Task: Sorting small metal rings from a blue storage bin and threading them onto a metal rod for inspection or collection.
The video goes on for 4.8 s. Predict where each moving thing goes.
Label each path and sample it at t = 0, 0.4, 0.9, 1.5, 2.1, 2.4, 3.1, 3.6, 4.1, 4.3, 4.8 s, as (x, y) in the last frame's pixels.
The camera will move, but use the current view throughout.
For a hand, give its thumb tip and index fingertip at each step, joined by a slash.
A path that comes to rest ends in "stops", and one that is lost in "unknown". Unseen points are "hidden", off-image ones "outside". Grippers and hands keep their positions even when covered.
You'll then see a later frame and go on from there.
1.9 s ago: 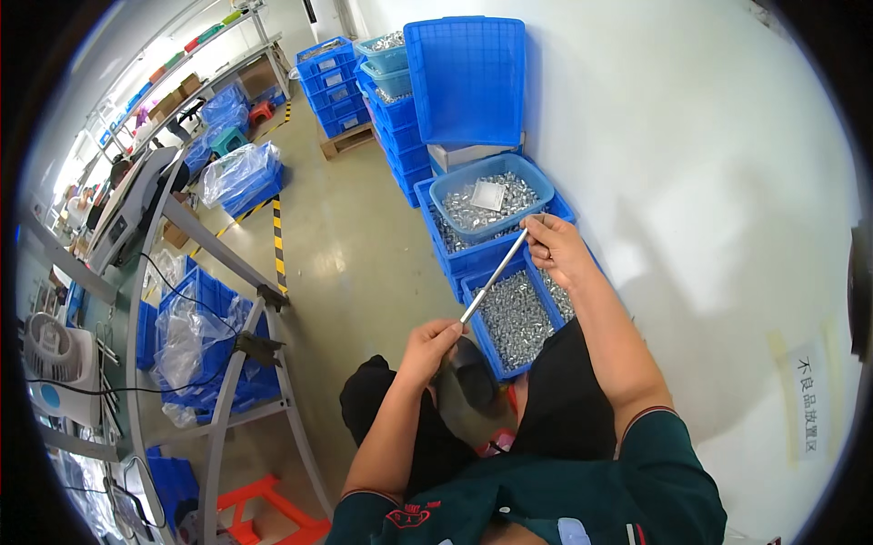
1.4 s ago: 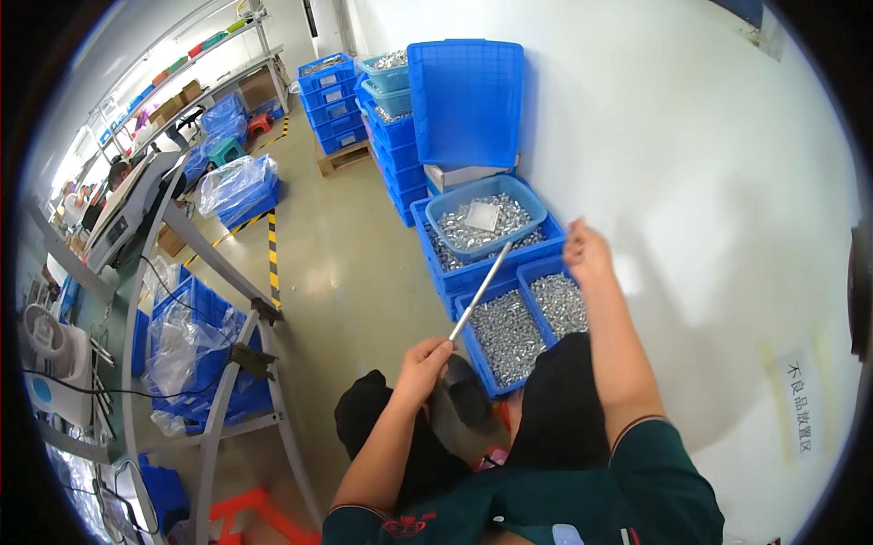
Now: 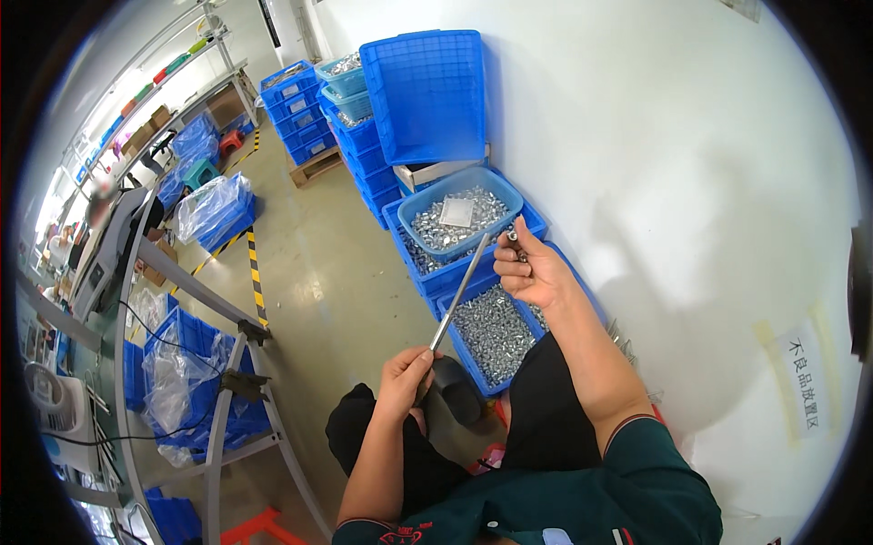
long metal rod: hidden (461, 300) (463, 302) (459, 302) (463, 305) (464, 305) (461, 303) (465, 309) (453, 284) (446, 284) (459, 296)
handful of small metal rings: (518, 247) (516, 250) (516, 252) (524, 242) (522, 244) (523, 247) (517, 253) (510, 266) (504, 277) (501, 281) (511, 257)
right hand: (524, 217)/(506, 243) (519, 218)/(507, 242) (516, 221)/(503, 241) (531, 214)/(511, 235) (527, 213)/(509, 236) (526, 213)/(508, 236) (511, 222)/(499, 240) (498, 248)/(499, 253) (447, 293)/(446, 302) (482, 266)/(475, 271) (503, 231)/(497, 246)

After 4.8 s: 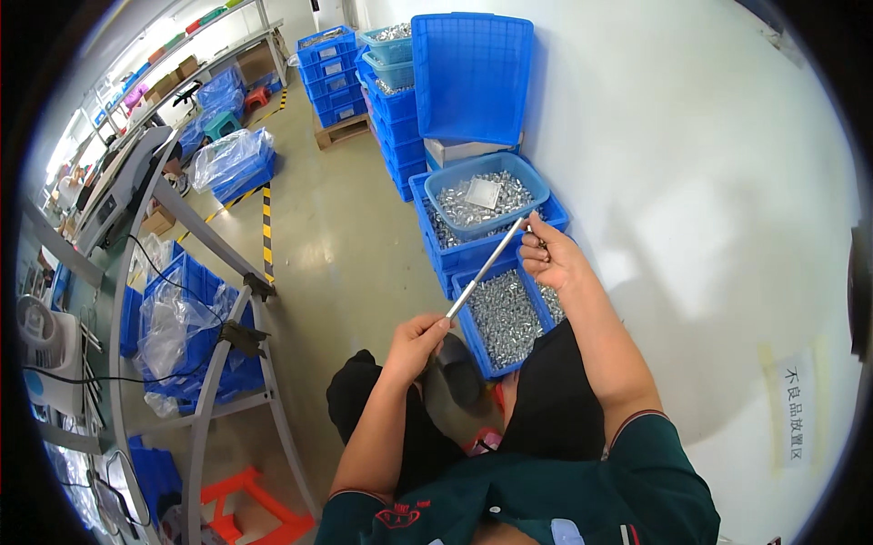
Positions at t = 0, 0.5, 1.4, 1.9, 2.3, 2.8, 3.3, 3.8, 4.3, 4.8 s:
long metal rod: (483, 271) (487, 276) (479, 267) (519, 273) (535, 282) (489, 271) (482, 287) (490, 291) (488, 280) (482, 269)
handful of small metal rings: (539, 241) (538, 246) (538, 244) (586, 245) (575, 265) (561, 289) (549, 284) (552, 255) (548, 262) (544, 268)
left hand: (446, 322)/(454, 326) (450, 325)/(456, 330) (446, 318)/(453, 321) (478, 318)/(481, 324) (486, 320)/(493, 327) (453, 316)/(460, 322) (440, 331)/(447, 337) (444, 335)/(449, 339) (448, 328)/(457, 333) (449, 318)/(458, 323)
right hand: (535, 214)/(526, 228) (535, 211)/(523, 224) (531, 223)/(524, 234) (576, 216)/(563, 222) (586, 229)/(583, 228) (546, 279)/(537, 278) (542, 257)/(531, 269) (551, 223)/(534, 241) (507, 252)/(502, 265) (528, 253)/(522, 253)

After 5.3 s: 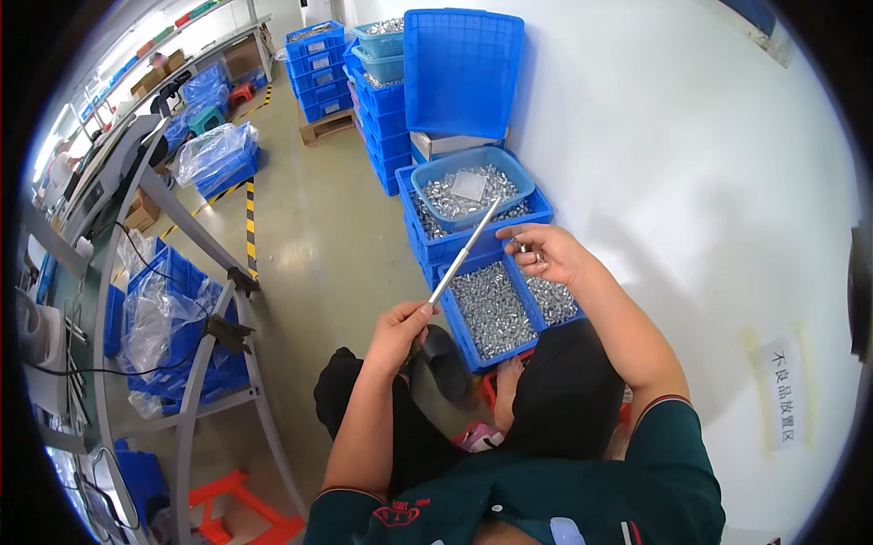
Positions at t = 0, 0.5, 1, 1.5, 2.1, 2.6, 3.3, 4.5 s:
handful of small metal rings: (531, 252) (611, 337) (659, 397) (544, 233) (523, 232) (507, 232) hidden (519, 234)
right hand: (520, 235)/(506, 236) (624, 342)/(617, 341) (653, 377)/(653, 387) (536, 207)/(533, 216) (479, 219)/(482, 221) (496, 216)/(488, 225) (501, 206)/(501, 214) (511, 216)/(505, 224)

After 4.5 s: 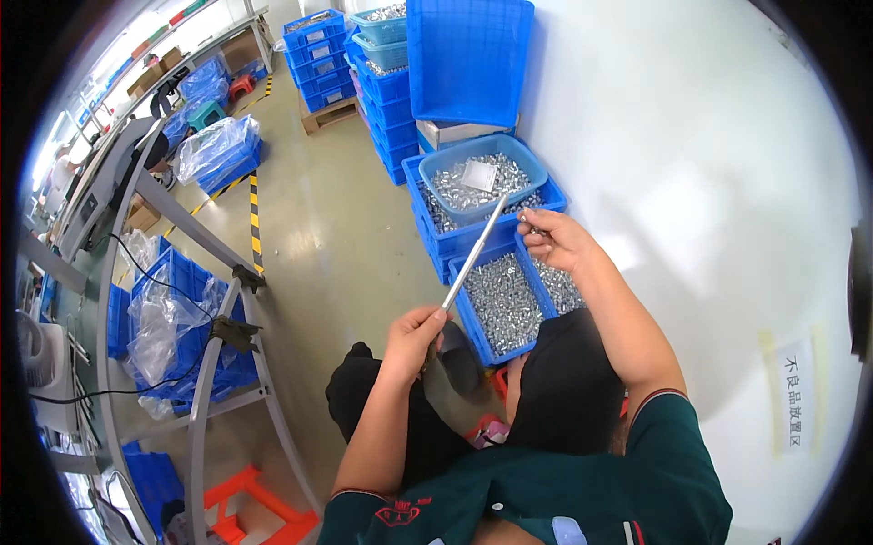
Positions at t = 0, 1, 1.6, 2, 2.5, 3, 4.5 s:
long metal rod: (472, 258) (487, 263) (481, 264) (487, 263) (488, 265) (490, 276) (490, 268)
right hand: (527, 212)/(520, 219) (504, 228)/(505, 232) (533, 202)/(522, 205) (539, 196)/(530, 206) (533, 195)/(531, 209) (529, 218)/(537, 221) (533, 200)/(528, 211)

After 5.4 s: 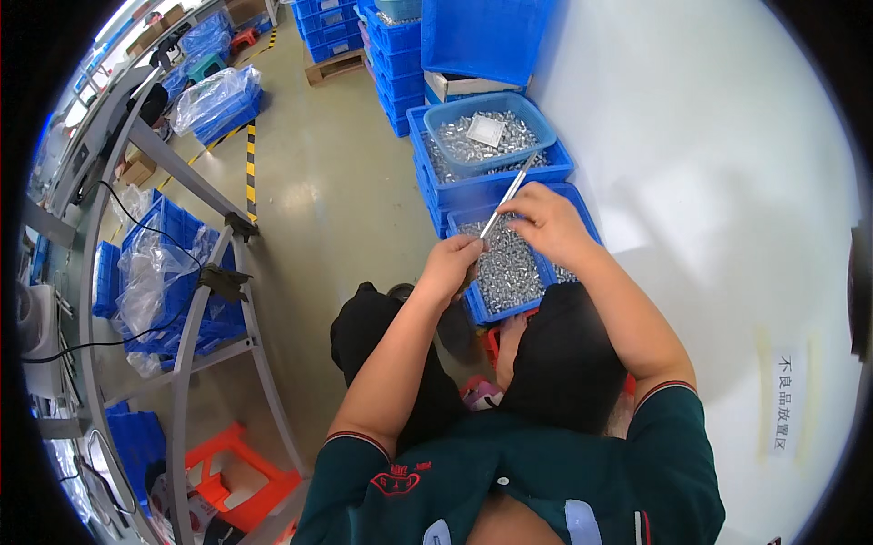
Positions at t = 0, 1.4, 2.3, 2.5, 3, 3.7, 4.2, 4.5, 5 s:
long metal rod: (505, 202) (479, 249) (482, 247) (482, 243) (466, 240) (474, 237) (477, 239) (481, 237) (483, 236)
left hand: (480, 244)/(487, 252) (451, 288)/(458, 290) (445, 292)/(451, 292) (444, 291)/(450, 293) (438, 287)/(445, 286) (442, 284)/(449, 284) (445, 287)/(451, 284) (448, 283)/(453, 285) (451, 282)/(456, 287)
right hand: (516, 223)/(508, 210) (568, 245)/(582, 241) (568, 271)/(569, 260) (549, 244)/(548, 234) (477, 251)/(475, 238) (480, 296)/(478, 291) (496, 285)/(495, 282) (497, 252)/(496, 259) (506, 246)/(499, 251)

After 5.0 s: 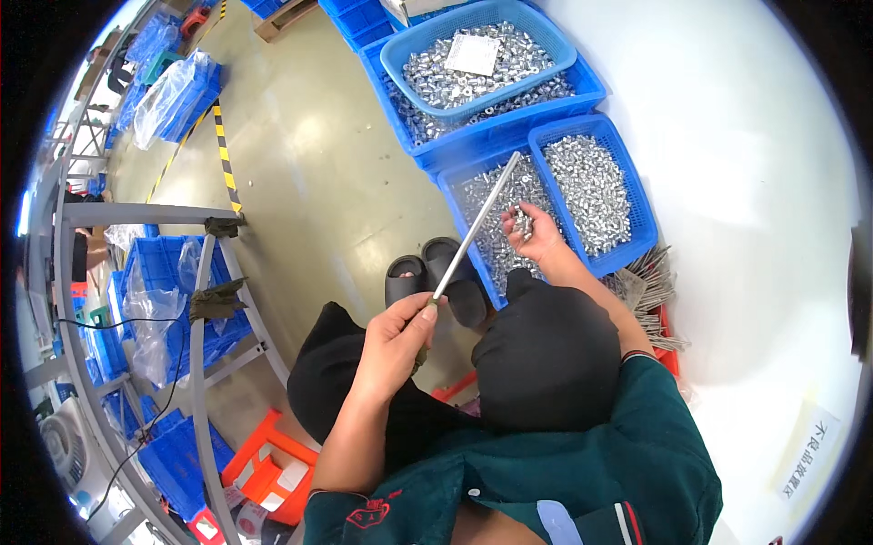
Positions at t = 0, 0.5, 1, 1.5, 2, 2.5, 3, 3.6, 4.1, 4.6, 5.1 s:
long metal rod: (473, 230) (472, 226) (468, 235) (489, 260) (499, 235) (514, 210) (487, 187) (488, 220) (480, 220) (488, 182) (470, 191)
handful of small metal rings: (522, 223) (533, 210) (575, 198) (606, 195) (592, 185) (573, 197) (573, 186) (575, 178) (557, 184) (509, 245) (545, 195)
left hand: (430, 310)/(441, 307) (429, 308)/(442, 300) (427, 312)/(441, 303) (433, 325)/(451, 318) (448, 307)/(465, 300) (469, 289)/(489, 285) (448, 275)/(471, 267) (434, 295)/(447, 289) (429, 295)/(442, 289) (445, 267)/(463, 264) (428, 275)/(445, 270)
right hand: (522, 202)/(513, 209) (528, 191)/(516, 192) (567, 167)/(557, 175) (591, 151)/(576, 149) (580, 136)/(563, 132) (559, 150)/(547, 147) (564, 154)/(543, 153) (575, 124)/(552, 143) (543, 130)/(532, 143) (465, 221)/(464, 220) (530, 161)/(506, 173)

